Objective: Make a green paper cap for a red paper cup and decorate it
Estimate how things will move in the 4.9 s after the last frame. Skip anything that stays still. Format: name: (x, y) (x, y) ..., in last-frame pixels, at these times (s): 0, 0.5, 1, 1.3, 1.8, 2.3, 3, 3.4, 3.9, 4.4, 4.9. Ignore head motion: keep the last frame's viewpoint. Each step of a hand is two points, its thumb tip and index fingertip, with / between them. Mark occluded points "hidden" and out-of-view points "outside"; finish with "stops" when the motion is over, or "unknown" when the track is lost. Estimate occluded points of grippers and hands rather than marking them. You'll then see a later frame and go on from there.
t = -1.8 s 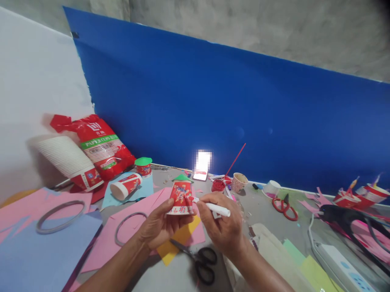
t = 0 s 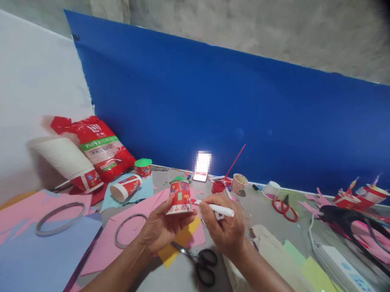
red paper cup with green cap: (180, 197) (182, 198) (181, 197) (181, 197) (180, 196) (181, 197) (177, 198) (183, 199) (188, 197) (183, 192) (188, 187)
white marker with red tip: (213, 208) (211, 212) (213, 204) (210, 214) (214, 203) (213, 206) (218, 197) (218, 195) (221, 184) (206, 204) (201, 203)
left hand: (178, 196)/(184, 194) (179, 198)/(184, 197) (178, 196)/(184, 196) (177, 194)/(182, 194) (176, 194)/(185, 196) (177, 196)/(185, 197) (176, 195)/(188, 200) (188, 206)/(190, 203) (187, 209)/(189, 200) (178, 202)/(185, 197) (188, 200)/(189, 205)
right hand: (204, 202)/(200, 209) (201, 206)/(198, 212) (206, 198)/(203, 205) (200, 207)/(198, 215) (207, 198)/(204, 206) (203, 200)/(201, 207) (212, 192)/(210, 198) (213, 190)/(210, 196) (215, 184)/(211, 180) (199, 204)/(195, 203) (198, 201)/(193, 203)

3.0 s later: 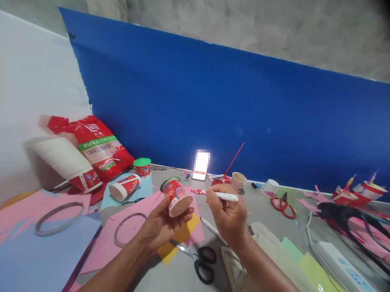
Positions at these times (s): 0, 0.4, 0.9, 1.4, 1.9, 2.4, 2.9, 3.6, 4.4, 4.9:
red paper cup with green cap: (176, 196) (182, 198) (186, 195) (181, 190) (187, 186) (181, 183) (184, 184) (183, 182) (184, 184) (180, 182)
white marker with red tip: (216, 195) (216, 193) (219, 182) (204, 202) (200, 202) (208, 204) (207, 204) (210, 204) (209, 204) (209, 196)
left hand: (175, 193)/(187, 199) (187, 205)/(189, 201) (186, 208)/(188, 198) (177, 201)/(183, 196) (186, 198)/(188, 203) (176, 198)/(179, 198) (178, 198)/(181, 198) (176, 197)/(177, 198) (175, 199)/(176, 198) (169, 198)/(172, 193)
right hand: (210, 190)/(209, 196) (211, 188)/(209, 194) (214, 182)/(210, 178) (198, 202)/(194, 201) (197, 199)/(192, 202) (200, 202)/(195, 195) (198, 199)/(195, 201) (201, 199)/(198, 201) (200, 198)/(198, 201) (201, 194)/(199, 190)

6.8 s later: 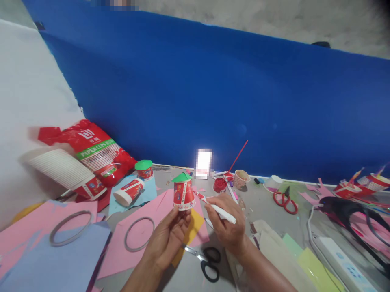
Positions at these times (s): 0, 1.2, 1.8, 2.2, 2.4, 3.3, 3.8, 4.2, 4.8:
white marker with red tip: (216, 208) (222, 207) (219, 207) (215, 216) (219, 200) (209, 212) (213, 219) (210, 221) (212, 215)
right hand: (208, 204)/(204, 205) (213, 201)/(210, 205) (210, 204)/(206, 207) (204, 213)/(200, 216) (212, 198)/(209, 201) (204, 208)/(200, 208) (206, 217)/(199, 212) (199, 218)/(195, 218) (204, 212)/(200, 216)

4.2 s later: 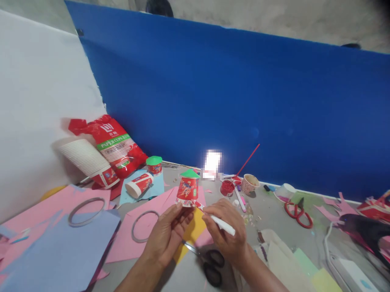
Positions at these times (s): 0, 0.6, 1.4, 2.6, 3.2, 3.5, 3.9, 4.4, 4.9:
white marker with red tip: (216, 220) (219, 214) (232, 202) (206, 217) (230, 216) (224, 224) (233, 214) (235, 215) (235, 223)
right hand: (206, 216)/(201, 215) (211, 210)/(207, 214) (226, 198)/(221, 200) (204, 219)/(196, 216) (221, 213)/(218, 216) (214, 219)/(210, 223) (224, 210)/(220, 216) (226, 212)/(221, 215) (224, 218)/(217, 221)

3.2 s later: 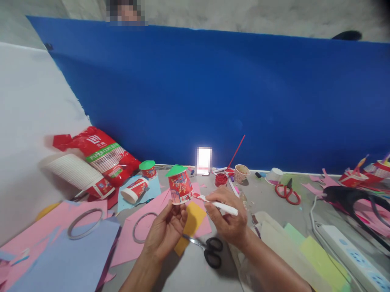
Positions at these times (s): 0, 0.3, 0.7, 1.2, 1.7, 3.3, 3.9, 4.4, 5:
red paper cup with green cap: (180, 185) (181, 185) (178, 186) (176, 187) (176, 188) (175, 190) (178, 186) (173, 207) (178, 211)
white marker with red tip: (216, 204) (211, 211) (219, 201) (220, 202) (220, 208) (211, 192) (215, 187) (219, 214) (218, 235)
left hand: (173, 204)/(175, 201) (174, 205)/(175, 203) (174, 204)/(175, 201) (173, 206)/(174, 201) (172, 206)/(176, 197) (172, 204)/(174, 196) (169, 202)/(168, 199) (166, 217)/(166, 218) (174, 225)/(173, 225)
right hand: (209, 202)/(205, 205) (202, 208)/(199, 212) (211, 199)/(208, 204) (212, 200)/(208, 204) (210, 205)/(205, 209) (206, 192)/(202, 187) (211, 185)/(208, 184) (213, 213)/(212, 210) (210, 231)/(207, 230)

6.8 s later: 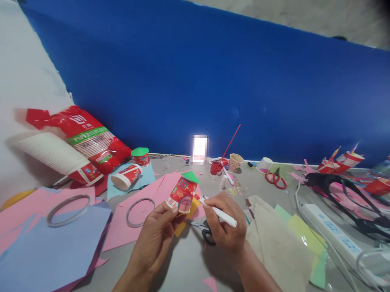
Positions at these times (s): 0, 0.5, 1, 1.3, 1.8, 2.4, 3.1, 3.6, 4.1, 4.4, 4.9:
red paper cup with green cap: (183, 193) (184, 193) (185, 192) (186, 192) (183, 192) (183, 193) (186, 192) (182, 191) (181, 198) (180, 201) (187, 189)
white marker with red tip: (217, 211) (219, 208) (222, 209) (221, 209) (222, 214) (220, 212) (230, 199) (210, 200) (213, 203) (215, 207) (211, 207)
left hand: (184, 206)/(182, 207) (184, 207)/(182, 206) (181, 205)/(179, 203) (184, 207)/(182, 207) (183, 210)/(176, 222) (182, 213)/(181, 223) (178, 205)/(173, 209) (170, 209)/(173, 195) (173, 211)/(178, 196) (173, 211)/(179, 197) (184, 211)/(185, 205)
right hand: (210, 205)/(204, 208) (212, 203)/(207, 208) (215, 204)/(210, 208) (214, 203)/(209, 207) (215, 209)/(209, 215) (212, 205)/(207, 211) (221, 199)/(220, 192) (205, 204)/(201, 196) (209, 205)/(204, 204) (209, 209)/(205, 208) (205, 208)/(200, 206)

